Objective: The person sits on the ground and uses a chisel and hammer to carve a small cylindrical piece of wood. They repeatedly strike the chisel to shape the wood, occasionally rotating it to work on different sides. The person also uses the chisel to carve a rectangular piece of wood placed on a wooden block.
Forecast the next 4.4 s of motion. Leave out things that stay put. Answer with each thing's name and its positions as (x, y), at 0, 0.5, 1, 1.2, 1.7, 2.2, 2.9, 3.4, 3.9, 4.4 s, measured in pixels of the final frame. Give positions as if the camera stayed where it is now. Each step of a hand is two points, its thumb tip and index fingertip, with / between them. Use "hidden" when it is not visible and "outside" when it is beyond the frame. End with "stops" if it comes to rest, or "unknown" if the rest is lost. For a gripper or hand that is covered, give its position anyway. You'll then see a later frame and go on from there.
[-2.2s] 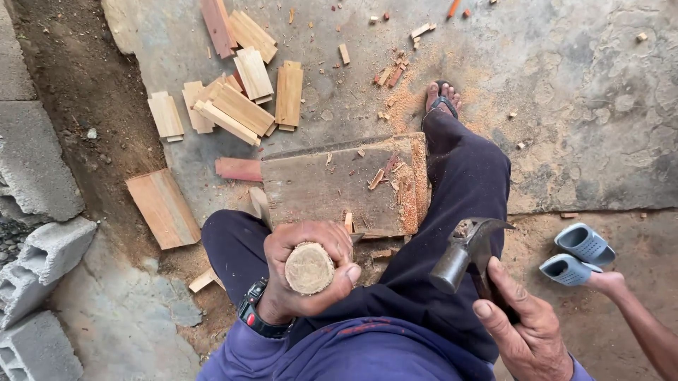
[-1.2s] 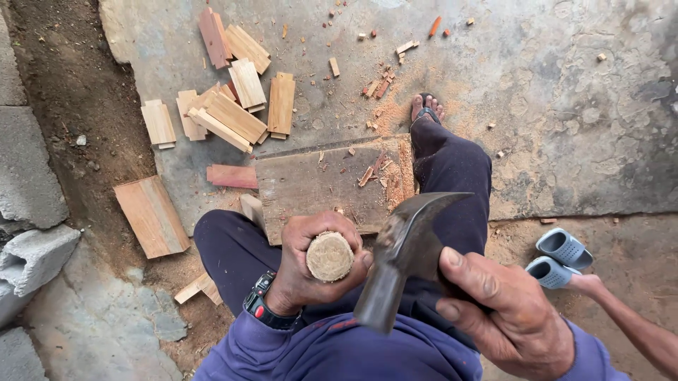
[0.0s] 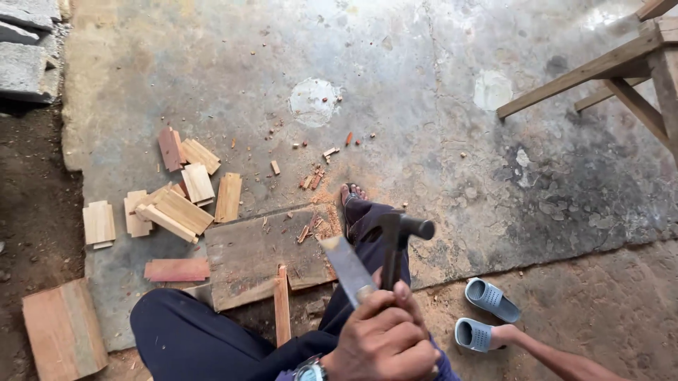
claw hammer: (393, 257) (416, 278) (413, 270) (411, 266) (413, 264) (408, 280) (342, 278) (370, 279) (391, 276) (386, 279)
wooden-handled chisel: (362, 291) (409, 308) (413, 293) (410, 291) (414, 286) (407, 307) (349, 313) (326, 299) (317, 298) (317, 303)
reddish-brown wood piece with notched ends: (282, 307) (282, 307) (272, 319) (264, 313) (269, 294) (289, 295) (300, 324) stops
left hand: (417, 340)/(419, 348) (357, 343)/(337, 302) (268, 315)/(251, 298) (262, 306)/(249, 284) (285, 311)/(242, 282) (299, 314)/(281, 293) (351, 341)/(322, 279) (374, 324)/(364, 287) (363, 319)/(352, 294) (364, 323)/(353, 294)
right hand: (385, 306)/(378, 308) (413, 295)/(399, 285) (417, 276)/(398, 262) (414, 272)/(394, 260) (418, 269)/(400, 259) (408, 289)/(396, 283) (358, 295)/(349, 297) (382, 288)/(375, 305) (409, 292)/(401, 309) (403, 287)/(396, 309)

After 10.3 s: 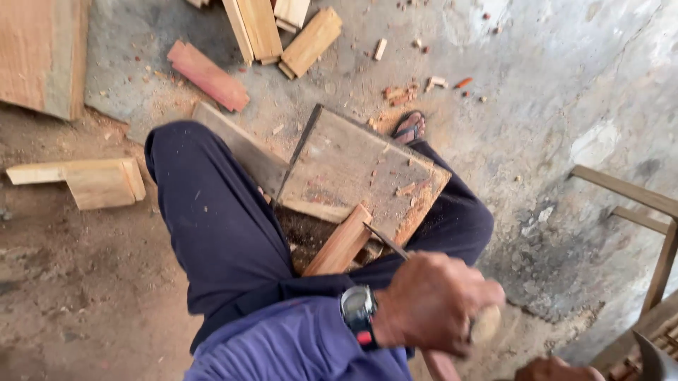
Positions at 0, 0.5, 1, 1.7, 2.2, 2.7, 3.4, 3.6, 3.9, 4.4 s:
claw hammer: hidden hidden hidden (536, 352) (466, 306) (466, 285) (470, 289) (472, 289) (474, 280) (465, 277)
wooden-handled chisel: (429, 277) (427, 281) (424, 282) outside (445, 319) (445, 297) (453, 300) (457, 300) (455, 296) (454, 290)
reddish-brown wood piece with notched ends: (340, 243) (340, 243) (340, 243) (340, 243) (355, 238) (397, 184) (346, 134) (353, 142) (376, 204) (376, 304)
left hand: (476, 335)/(485, 309) (477, 340)/(476, 311) (465, 346)/(472, 319) outside (372, 227)/(358, 207) (370, 175)/(345, 119) (357, 187)/(348, 182) (348, 172)/(370, 110) (365, 230)/(359, 182) (389, 331)/(359, 260)

